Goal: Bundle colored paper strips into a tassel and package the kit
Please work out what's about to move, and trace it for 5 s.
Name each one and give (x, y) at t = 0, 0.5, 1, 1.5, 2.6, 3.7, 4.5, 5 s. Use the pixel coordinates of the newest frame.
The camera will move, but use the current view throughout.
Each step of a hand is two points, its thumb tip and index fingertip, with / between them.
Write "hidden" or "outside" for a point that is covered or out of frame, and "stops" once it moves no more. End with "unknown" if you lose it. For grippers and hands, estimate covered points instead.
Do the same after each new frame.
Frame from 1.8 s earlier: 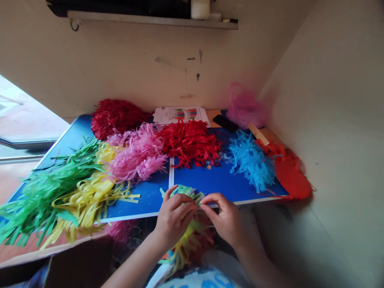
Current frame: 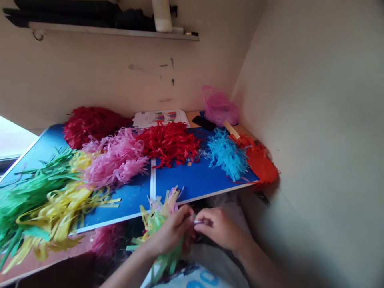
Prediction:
multicolored paper strip tassel: (163, 234) (157, 228) (165, 233) (158, 246) (139, 277) (156, 261) (199, 234) (186, 244)
thin white ribbon: (197, 222) (224, 201) (206, 207) hidden (208, 248) (214, 250) (231, 219) (141, 261)
left hand: (191, 220)/(190, 226) (187, 213)/(183, 222) (184, 213)/(185, 211) (176, 234)/(174, 229) (161, 254)/(163, 258) (167, 241)/(167, 244) (168, 260)/(172, 251) unknown
right hand: (200, 225)/(200, 226) (268, 179)/(264, 181) unknown

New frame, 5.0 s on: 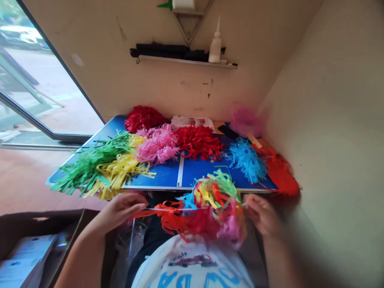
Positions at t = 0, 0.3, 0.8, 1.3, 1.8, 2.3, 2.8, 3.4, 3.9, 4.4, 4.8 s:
multicolored paper strip tassel: (207, 210) (196, 216) (187, 212) (185, 216) (186, 212) (182, 216) (183, 212) (182, 213) (183, 208) (185, 173) (186, 177)
thin white ribbon: (174, 210) (165, 205) (193, 205) (219, 204) hidden hidden hidden (179, 199) (184, 188) (192, 183) (199, 195)
right hand: (241, 200)/(243, 209) (226, 194)/(226, 200) (199, 206)/(201, 215) (248, 199)/(246, 205) (196, 210)/(191, 214) (191, 216)/(185, 209) (188, 207)/(186, 209) (202, 195)/(199, 198) (204, 187)/(205, 191) (193, 187)/(190, 193) (207, 181)/(205, 186)

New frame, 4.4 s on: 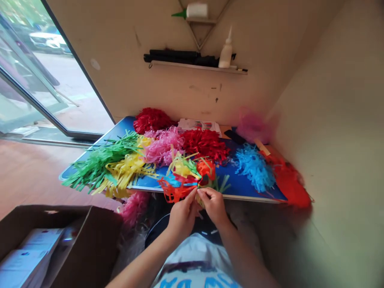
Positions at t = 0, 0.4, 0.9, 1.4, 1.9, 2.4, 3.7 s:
multicolored paper strip tassel: (191, 178) (192, 182) (198, 203) (193, 230) (114, 175) (125, 211) (204, 210)
thin white ribbon: (197, 189) (204, 202) (194, 198) (183, 194) (171, 190) (218, 207) hidden
left hand: (195, 206)/(198, 192) (193, 214)/(192, 202) (204, 214)/(208, 194) (205, 212)/(205, 208) (83, 148)/(87, 145) (151, 205)/(159, 201) (208, 226)/(204, 197)
right hand: (198, 193)/(195, 199) (213, 187)/(211, 192) (206, 206)/(209, 213) (206, 206)/(207, 214) (217, 215)/(221, 225) (287, 204)/(286, 198) (196, 203)/(198, 199)

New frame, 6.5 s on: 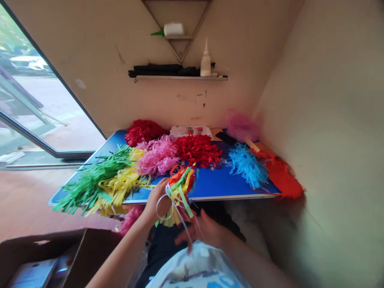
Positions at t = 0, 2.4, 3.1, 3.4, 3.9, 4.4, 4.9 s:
white printed cardboard package: (190, 131) (186, 103) (164, 211) (190, 226) (202, 225) (204, 233) (196, 224)
right hand: (201, 209)/(186, 227) (202, 118)/(203, 117) (194, 211)/(198, 213) (208, 198)/(208, 199) (218, 200)/(214, 195) (212, 209)/(210, 212) (200, 219)/(198, 215)

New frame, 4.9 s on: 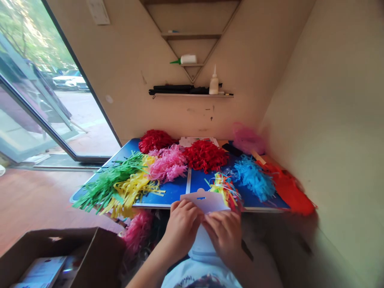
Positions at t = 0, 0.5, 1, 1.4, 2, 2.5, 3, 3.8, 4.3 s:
white printed cardboard package: (203, 220) (203, 221) (208, 229) (193, 230) (164, 227) (182, 230) (193, 266) (188, 260) (184, 252)
left hand: (202, 214)/(204, 221) (202, 212)/(202, 220) (203, 222)/(205, 222) (183, 218)/(187, 222) (161, 213)/(165, 221) (173, 224)/(178, 220) outside/(213, 270) outside/(202, 280) (188, 248)/(204, 246)
right hand: (206, 222)/(204, 218) (208, 218)/(205, 213) (229, 221)/(223, 206) (194, 257)/(189, 226) (168, 225)/(170, 210) (208, 246)/(205, 243) outside/(192, 231) (195, 270)/(200, 258) (197, 252)/(196, 246)

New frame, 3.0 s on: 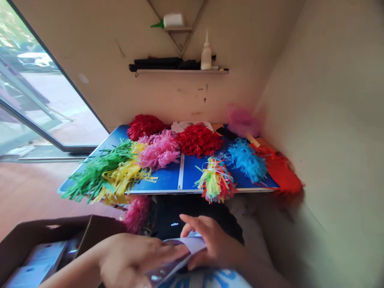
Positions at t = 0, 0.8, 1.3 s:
white printed cardboard package: (177, 254) (173, 248) (170, 240)
left hand: outside/(198, 258) (157, 286)/(188, 265) (170, 239)/(191, 233)
right hand: (189, 278)/(179, 219) (181, 256)/(188, 243) (184, 238)/(185, 232)

